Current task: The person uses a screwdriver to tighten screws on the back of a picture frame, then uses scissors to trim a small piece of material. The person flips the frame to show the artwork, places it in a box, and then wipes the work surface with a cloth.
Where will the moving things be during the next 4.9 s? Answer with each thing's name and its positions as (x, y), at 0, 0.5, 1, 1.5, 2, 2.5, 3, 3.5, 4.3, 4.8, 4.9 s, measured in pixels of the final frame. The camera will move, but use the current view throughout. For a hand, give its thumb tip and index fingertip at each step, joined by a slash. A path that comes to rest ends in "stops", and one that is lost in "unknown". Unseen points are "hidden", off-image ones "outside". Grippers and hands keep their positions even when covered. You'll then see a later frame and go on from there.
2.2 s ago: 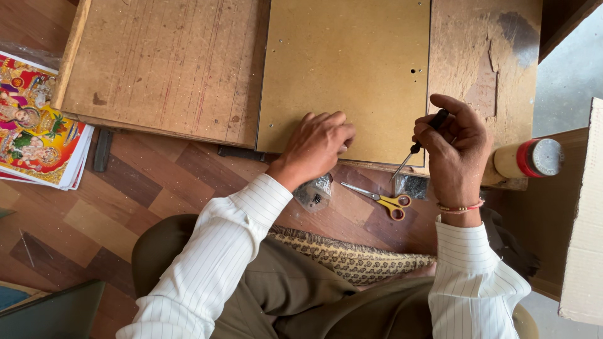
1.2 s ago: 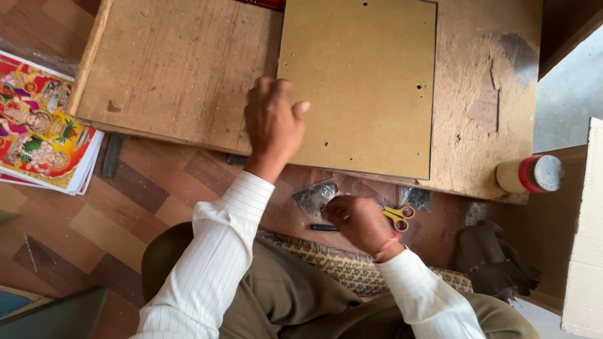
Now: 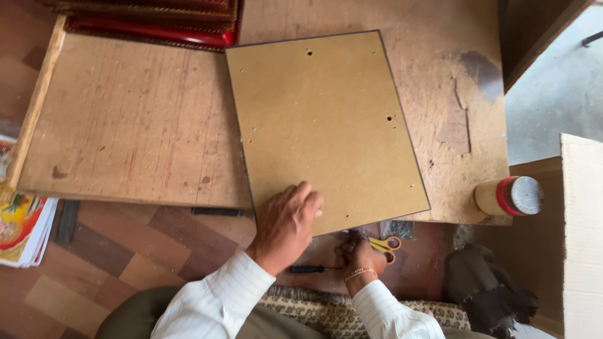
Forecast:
yellow-handled scissors: (372, 243) (395, 260) (387, 242) (368, 231) (378, 232) (376, 245) (362, 245) (373, 264) (392, 259) (390, 274) (390, 277)
left hand: (311, 206)/(311, 212) (238, 157)/(234, 150) (346, 241)/(343, 236) (328, 227)/(337, 223) (332, 236)/(329, 238) (332, 249)/(328, 249) (322, 230)/(323, 236) (327, 224)/(330, 239) (339, 236)/(340, 239) (341, 239)/(345, 242) (343, 239)/(346, 243)
right hand: (356, 230)/(354, 239) (372, 260)/(376, 257) (355, 230)/(364, 219) (331, 227)/(334, 224) (345, 225)/(350, 217) (344, 239)/(344, 235) (352, 240)/(348, 236) (365, 251)/(362, 233) (368, 240)/(368, 236) (373, 249)/(370, 234) (370, 249)/(368, 234)

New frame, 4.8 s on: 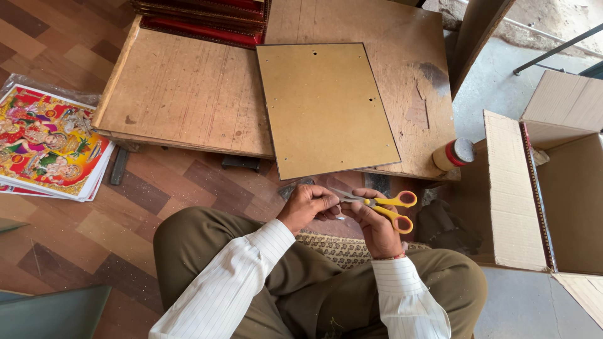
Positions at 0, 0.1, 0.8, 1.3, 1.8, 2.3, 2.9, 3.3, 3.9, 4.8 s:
yellow-handled scissors: (373, 202) (373, 203) (382, 176) (369, 184) (376, 175) (370, 172) (376, 167) (374, 168) (371, 171) (416, 149)
left hand: (335, 197)/(338, 202) (336, 198)/(338, 204) (298, 181)/(295, 183) (301, 183)/(297, 185) (302, 183)/(296, 185) (261, 140)/(259, 131) (251, 140)/(250, 132) (243, 125)/(245, 124) (251, 134)/(252, 131) (341, 165)/(344, 156)
right hand: (360, 203)/(357, 193) (357, 202)/(356, 192) (365, 172)/(371, 165) (359, 178)/(363, 170) (362, 170)/(365, 164) (359, 169)/(360, 163) (359, 166)/(361, 159) (360, 166)/(362, 159) (360, 167)/(361, 161) (397, 157)/(397, 153)

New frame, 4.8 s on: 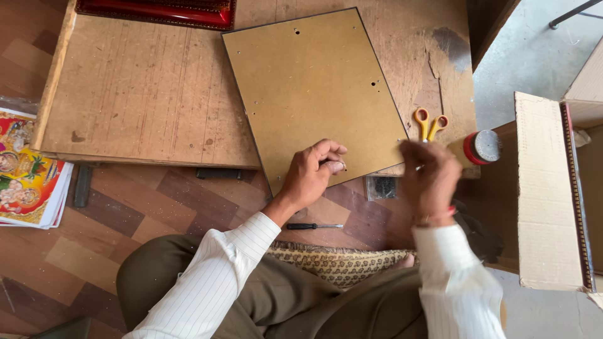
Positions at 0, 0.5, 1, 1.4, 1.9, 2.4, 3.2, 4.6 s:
left hand: (338, 162)/(341, 151) (344, 173)/(346, 155) (339, 170)/(342, 163) (340, 168)/(342, 160) (341, 168)/(343, 160) (343, 168)/(343, 160) (344, 168)/(345, 164) (347, 167)/(343, 168)
right hand: (404, 149)/(403, 144) (352, 182)/(351, 175) (363, 172)/(362, 167) (356, 170)/(356, 167) (360, 171)/(358, 165) (358, 171)/(359, 167) (361, 171)/(361, 165) (320, 234)/(323, 221)

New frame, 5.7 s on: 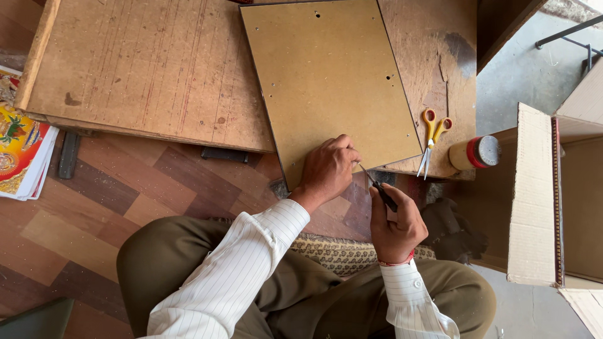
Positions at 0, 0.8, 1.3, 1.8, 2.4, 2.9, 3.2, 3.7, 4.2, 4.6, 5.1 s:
black-handled screwdriver: (380, 190) (385, 184) (382, 179) (380, 176) (387, 179) (380, 171) (391, 175) (382, 167) (387, 168) (386, 160) (379, 153)
left hand: (351, 157)/(356, 162) (350, 158)/(356, 161) (353, 158)/(358, 163) (354, 157)/(360, 162) (352, 156)/(361, 160) (354, 158)/(362, 160) (356, 158)/(362, 160) (354, 160)/(360, 161) (355, 159)/(362, 160) (374, 158)/(367, 159) (365, 148)/(359, 146)
right hand: (374, 189)/(388, 186) (383, 187)/(390, 183) (382, 180)/(380, 178) (384, 175)/(382, 176) (388, 166)/(379, 172) (382, 173)/(380, 169) (393, 162)/(386, 167) (388, 172)/(386, 171) (388, 170)/(386, 164) (385, 156)/(382, 157) (377, 143)/(376, 133)

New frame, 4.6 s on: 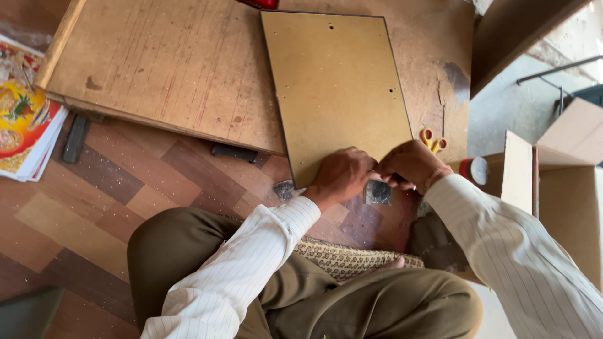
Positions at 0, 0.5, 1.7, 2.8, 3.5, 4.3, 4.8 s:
black-handled screwdriver: (384, 172) (383, 164) (380, 153) (382, 157) stops
left hand: (372, 170)/(365, 171) (365, 160)/(359, 158) (361, 159)/(363, 153) (357, 158)/(358, 153) (361, 158)/(363, 151) stops
right hand: (382, 169)/(379, 170) (380, 155)/(380, 146) (373, 153)/(375, 135) (366, 149)/(379, 148) (375, 152)/(380, 141) (366, 147)/(381, 147) (373, 152)/(380, 145)

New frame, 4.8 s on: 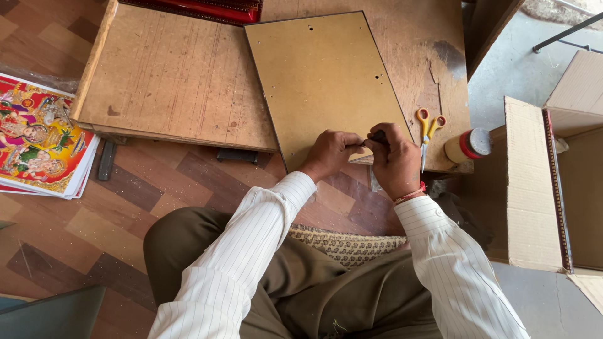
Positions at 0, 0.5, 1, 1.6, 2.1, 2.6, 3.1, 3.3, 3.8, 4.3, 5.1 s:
red picture frame with tan backing: (326, 90) (326, 90) (326, 90) (326, 90) (326, 90) (326, 90) (326, 90) (326, 90) (328, 95) (351, 112) (389, 202)
black-handled screwdriver: (377, 137) (372, 135) (377, 137) (380, 137) (380, 135) (385, 139) (340, 192) (327, 207) (332, 212) (332, 212) hidden
left hand: (365, 149)/(366, 141) (365, 147)/(368, 140) (365, 146)/(369, 139) (367, 145)/(369, 137) (368, 144)/(369, 137) (366, 138)/(370, 129) (349, 154)/(358, 142) (335, 163)/(331, 162) (298, 104)/(281, 98) (290, 110)/(287, 103) (278, 141)/(298, 146)
right hand: (369, 139)/(375, 131) (367, 136)/(374, 119) (363, 133)/(379, 134) (369, 134)/(378, 133) (366, 131)/(381, 139) (367, 128)/(386, 140) (344, 208)/(342, 202) (329, 207)/(329, 201) (384, 87)/(400, 94) (420, 102)/(421, 106) (481, 176)/(501, 165)

